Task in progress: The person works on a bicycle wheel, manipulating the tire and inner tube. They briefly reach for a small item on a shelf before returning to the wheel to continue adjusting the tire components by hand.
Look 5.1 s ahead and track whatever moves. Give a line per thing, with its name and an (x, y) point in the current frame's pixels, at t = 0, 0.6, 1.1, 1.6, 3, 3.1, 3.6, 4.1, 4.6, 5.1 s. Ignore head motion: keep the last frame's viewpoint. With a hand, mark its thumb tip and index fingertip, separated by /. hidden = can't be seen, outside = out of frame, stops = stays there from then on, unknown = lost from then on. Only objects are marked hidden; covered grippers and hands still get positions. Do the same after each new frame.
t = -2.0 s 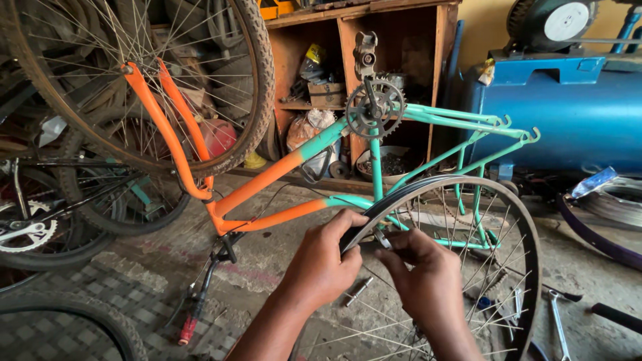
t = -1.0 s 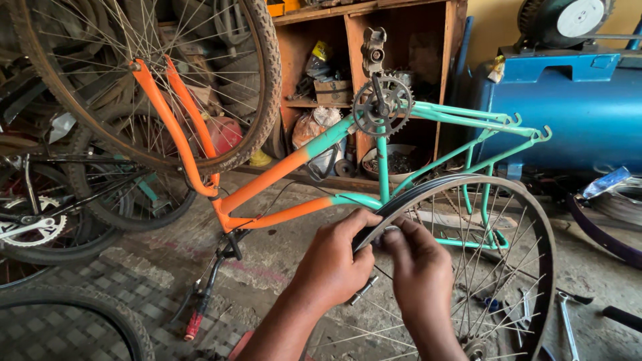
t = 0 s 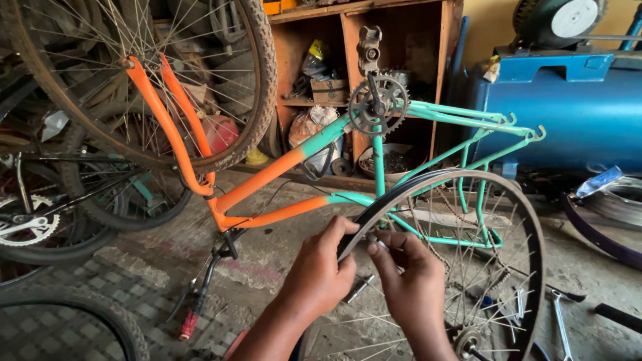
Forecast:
black spoked bicycle wheel without tire: (431, 286) (436, 287) (446, 288) (406, 291) (414, 294) (413, 292) (437, 291) (428, 294) (431, 295) (424, 294)
small round metal spoke wrench: (379, 244) (377, 241) (401, 231) (402, 233) (377, 245) (371, 245) (403, 226) (399, 230) (387, 236) (382, 234)
left hand: (351, 254)/(353, 230) (357, 251)/(360, 230) (385, 246)/(389, 218) (350, 250)/(353, 226) (359, 248)/(365, 226) (357, 248)/(361, 227) (362, 271)/(369, 227) (368, 247)/(376, 213) stops
right hand: (373, 247)/(378, 239) (371, 248)/(368, 233) (402, 231)/(401, 229) (402, 236)/(404, 237) (361, 245)/(359, 228) (360, 252)/(358, 235) (410, 223)/(398, 221) (403, 240)/(406, 237) (399, 230)/(388, 231) (378, 243)/(389, 238)

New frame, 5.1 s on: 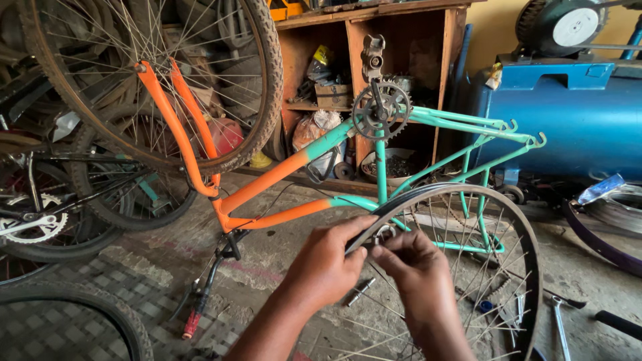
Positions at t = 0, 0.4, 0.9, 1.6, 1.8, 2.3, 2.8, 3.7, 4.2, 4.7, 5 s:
black spoked bicycle wheel without tire: (423, 295) (429, 296) (424, 295) (424, 299) (424, 298) (427, 296) (429, 296) (426, 294) (424, 294) (402, 286) (400, 287)
small round metal spoke wrench: (383, 236) (390, 236) (387, 240) (392, 234) (390, 234) (400, 238) (396, 236) (437, 228) (466, 220) (426, 244) (417, 240)
left hand: (364, 249)/(374, 217) (370, 248)/(379, 216) (370, 246)/(379, 213) (371, 244)/(382, 212) (369, 246)/(380, 213) (377, 249)/(388, 215) (372, 250)/(385, 215) (366, 275)/(376, 225) (365, 266)/(385, 227) (359, 252)/(370, 239) (361, 248)/(363, 227)
right hand: (379, 244)/(390, 240) (383, 247)/(393, 224) (380, 241)/(398, 241) (405, 241)/(398, 240) (396, 241)/(397, 246) (387, 242)/(391, 233) (382, 241)/(401, 239) (446, 226)/(440, 232) (469, 215)/(460, 219) (424, 242)/(408, 233) (412, 242)/(403, 235)

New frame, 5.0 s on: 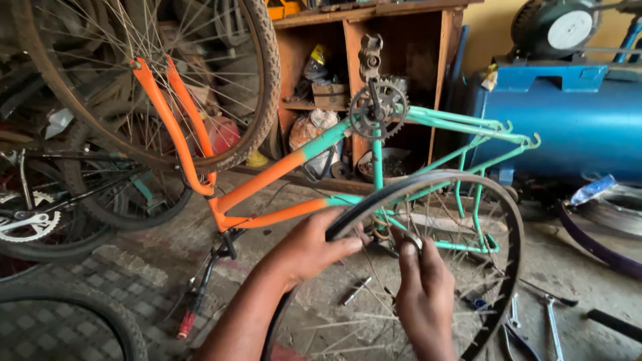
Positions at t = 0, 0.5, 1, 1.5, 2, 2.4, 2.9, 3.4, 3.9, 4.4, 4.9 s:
black spoked bicycle wheel without tire: (396, 286) (393, 281) (402, 283) (404, 283) (401, 283) (398, 284) (398, 282) (394, 285) (406, 283) stops
small round metal spoke wrench: (413, 240) (390, 215) (401, 214) (395, 221) (391, 220) (394, 216) (391, 217) (417, 217) (386, 241) (438, 225) (427, 235)
left hand: (358, 247)/(360, 226) (358, 252)/(369, 203) (366, 254)/(378, 204) (365, 257)/(381, 204) (363, 255)/(377, 206) (360, 252)/(374, 203) (363, 253)/(375, 203) (355, 225)/(357, 210) (370, 240)/(370, 210) (359, 277)/(373, 233) (369, 275)/(382, 231)
right hand: (409, 242)/(400, 234) (399, 219)/(384, 220) (410, 209)/(393, 212) (409, 216)/(395, 216) (410, 216)/(395, 214) (406, 222)/(396, 214) (396, 229)/(396, 216) (413, 231)/(413, 231) (388, 252)/(384, 250) (432, 237)/(425, 231) (425, 248)/(421, 239)

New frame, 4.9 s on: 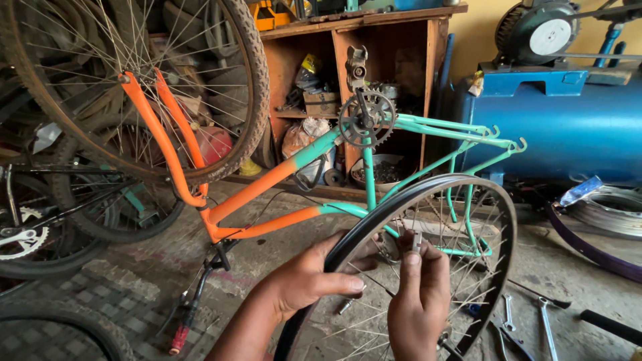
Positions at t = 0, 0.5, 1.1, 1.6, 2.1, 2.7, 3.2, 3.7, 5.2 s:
black spoked bicycle wheel without tire: (399, 287) (397, 288) (386, 281) (390, 281) (395, 280) (395, 283) (382, 287) stops
small round metal spoke wrench: (416, 242) (384, 239) (364, 233) (366, 235) (372, 232) (389, 221) (393, 247) (367, 227) (368, 232)
left hand: (359, 284)/(372, 239) (359, 266)/(365, 209) (347, 260)/(353, 217) (349, 264)/(355, 218) (353, 265)/(362, 219) (343, 280)/(349, 232) (346, 242)/(347, 211) (346, 239)/(350, 208) (351, 244)/(355, 213)
right hand: (415, 255)/(412, 246) (382, 257)/(386, 247) (358, 247)/(371, 226) (354, 238)/(358, 221) (369, 238)/(368, 221) (391, 225)/(390, 223) (406, 251)/(407, 251) (364, 240)/(372, 239) (358, 242)/(368, 232)

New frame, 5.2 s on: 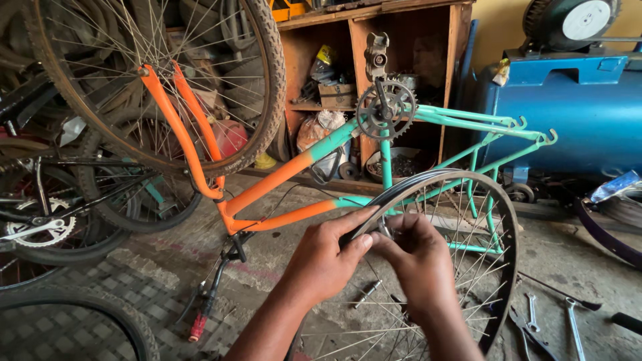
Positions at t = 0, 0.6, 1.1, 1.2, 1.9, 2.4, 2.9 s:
black spoked bicycle wheel without tire: (405, 285) (403, 284) (417, 284) (421, 284) (426, 285) stops
small round metal spoke wrench: (387, 227) (381, 225) (409, 222) (408, 222) (409, 220) (414, 219) (416, 216)
left hand: (371, 239)/(375, 207) (368, 239)/(373, 206) (367, 259)/(365, 209) (369, 258)/(368, 214) (364, 262)/(366, 220) (369, 260)/(371, 216) (370, 259)/(370, 215)
right hand: (377, 237)/(387, 227) (382, 235)/(385, 229) (394, 230)/(411, 231) (396, 228)/(423, 222) (418, 230)/(418, 205) (423, 228)/(422, 204) (418, 226)/(414, 225)

